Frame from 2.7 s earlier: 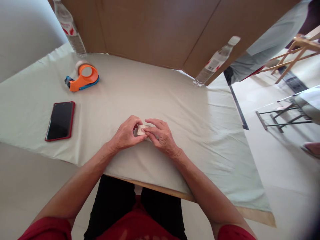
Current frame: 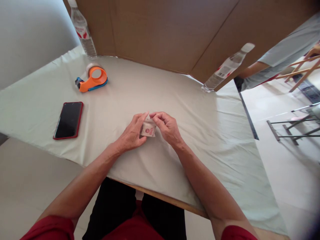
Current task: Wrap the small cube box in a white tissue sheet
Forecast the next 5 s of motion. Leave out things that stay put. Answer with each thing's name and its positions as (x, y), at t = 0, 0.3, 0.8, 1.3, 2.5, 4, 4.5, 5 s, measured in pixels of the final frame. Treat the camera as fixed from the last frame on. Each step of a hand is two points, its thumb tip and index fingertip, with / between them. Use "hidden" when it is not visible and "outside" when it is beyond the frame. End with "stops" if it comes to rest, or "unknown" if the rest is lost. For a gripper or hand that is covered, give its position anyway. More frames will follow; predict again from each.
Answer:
small cream cube box with red label: (148, 130) (149, 134) (146, 143) (146, 143) (146, 143) (163, 126) (193, 130) (193, 130)
white tissue sheet: (149, 127) (150, 126) (149, 133) (148, 135) (154, 121) (150, 136) (152, 136) (153, 128)
left hand: (144, 137)/(149, 112) (145, 136)/(147, 113) (144, 126)/(148, 121) (142, 124)/(148, 120) (133, 122)/(132, 122) (134, 133)/(142, 128) (137, 131)/(141, 128) (144, 139)/(145, 131)
right hand: (154, 117)/(153, 122) (158, 107)/(157, 112) (168, 106)/(166, 107) (153, 126)/(156, 129) (171, 117)/(172, 119) (159, 132)/(161, 121) (178, 135)/(179, 129) (168, 136)/(169, 126)

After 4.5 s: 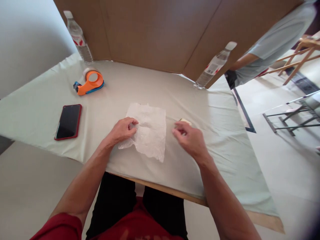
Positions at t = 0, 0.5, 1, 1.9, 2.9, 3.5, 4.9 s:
small cream cube box with red label: (185, 123) (185, 123) (183, 125) (149, 124) (149, 125) (151, 124) (150, 132)
white tissue sheet: (146, 131) (147, 123) (146, 124) (146, 124) (150, 120) (152, 116) (152, 122)
left hand: (134, 128)/(138, 125) (141, 136)/(142, 129) (143, 142)/(143, 129) (135, 133)/(142, 120) (137, 141)/(140, 142) (144, 123)/(142, 124) (146, 128)/(141, 129)
right hand: (173, 130)/(173, 125) (164, 132)/(164, 122) (179, 127)/(179, 121) (149, 132)/(150, 117) (150, 133)/(151, 116) (154, 126)/(154, 122) (155, 129)/(157, 131)

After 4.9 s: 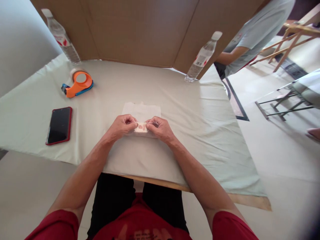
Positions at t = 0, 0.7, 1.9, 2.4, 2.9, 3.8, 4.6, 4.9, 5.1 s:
small cream cube box with red label: (142, 128) (142, 129) (137, 130) (137, 128) (141, 127) (145, 129) (147, 132) stops
white tissue sheet: (142, 119) (141, 119) (143, 121) (148, 120) (151, 119) (151, 121) (144, 121) stops
left hand: (139, 125)/(134, 126) (139, 125)/(135, 126) (129, 126)/(122, 126) (134, 125)/(130, 123) (137, 123)/(137, 123) (140, 129)/(145, 128) (144, 133)/(147, 130) stops
right hand: (147, 125)/(150, 126) (146, 124)/(146, 123) (138, 131)/(137, 130) (139, 131)/(136, 126) (143, 133)/(138, 124) (162, 126)/(164, 117) (152, 126)/(159, 111) (149, 125)/(155, 113) (149, 127)/(151, 117)

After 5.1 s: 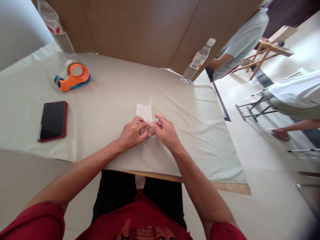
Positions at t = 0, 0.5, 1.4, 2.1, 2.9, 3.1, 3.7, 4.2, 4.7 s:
small cream cube box with red label: (149, 130) (143, 129) (144, 131) (144, 130) (144, 135) (146, 129) stops
white tissue sheet: (145, 117) (142, 116) (143, 119) (145, 117) (144, 134) (146, 129) (144, 124) stops
left hand: (146, 129)/(148, 127) (146, 126)/(142, 124) (144, 128)/(147, 125) (144, 127)/(146, 124) (145, 132)/(143, 129) (142, 130)/(144, 124) (143, 126)/(141, 113) (144, 127)/(140, 118) (144, 129)/(141, 120)
right hand: (150, 124)/(151, 115) (147, 134)/(144, 115) (151, 114)/(151, 112) (146, 112)/(146, 109) (147, 142)/(145, 133) (148, 133)/(147, 127) (152, 117)/(149, 119) (151, 119)/(147, 119) (153, 120)/(147, 122)

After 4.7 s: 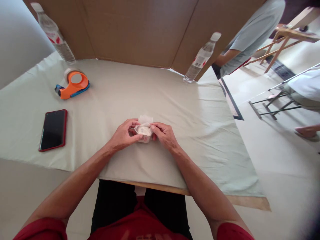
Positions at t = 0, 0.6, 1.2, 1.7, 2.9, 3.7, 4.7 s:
white tissue sheet: (145, 130) (144, 131) (144, 131) (144, 132) (142, 136) (141, 136) (139, 136)
left hand: (142, 136)/(140, 126) (142, 141)/(144, 131) (143, 141)/(146, 129) (143, 141)/(145, 131) (141, 132)/(135, 116) (143, 132)/(140, 119) (138, 131)/(140, 123)
right hand: (151, 126)/(146, 128) (148, 127)/(145, 131) (148, 126)/(146, 130) (146, 123)/(149, 125) (141, 131)/(142, 131) (142, 126)/(144, 128) (143, 134)/(139, 136)

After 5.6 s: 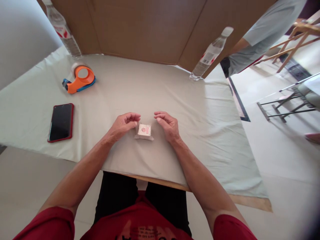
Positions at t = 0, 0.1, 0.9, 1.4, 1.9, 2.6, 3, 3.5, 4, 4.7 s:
white tissue sheet: (145, 132) (145, 132) (145, 132) (144, 132) (146, 129) (146, 125) (145, 127) (150, 123) (148, 118) (147, 120)
left hand: (139, 123)/(141, 117) (140, 125)/(142, 119) (138, 125)/(140, 119) (144, 131)/(144, 122) (145, 136)/(145, 116) (143, 128)/(145, 119) (141, 126)/(147, 115) (140, 121)/(136, 113) (128, 115)/(126, 113) (135, 116)/(136, 108)
right hand: (157, 118)/(154, 119) (153, 121)/(150, 121) (152, 123)/(152, 123) (146, 126)/(145, 126) (149, 116)/(149, 120) (163, 91)/(159, 95) (141, 124)/(146, 116) (158, 111)/(156, 114) (165, 109)/(164, 111) (156, 131)/(151, 124)

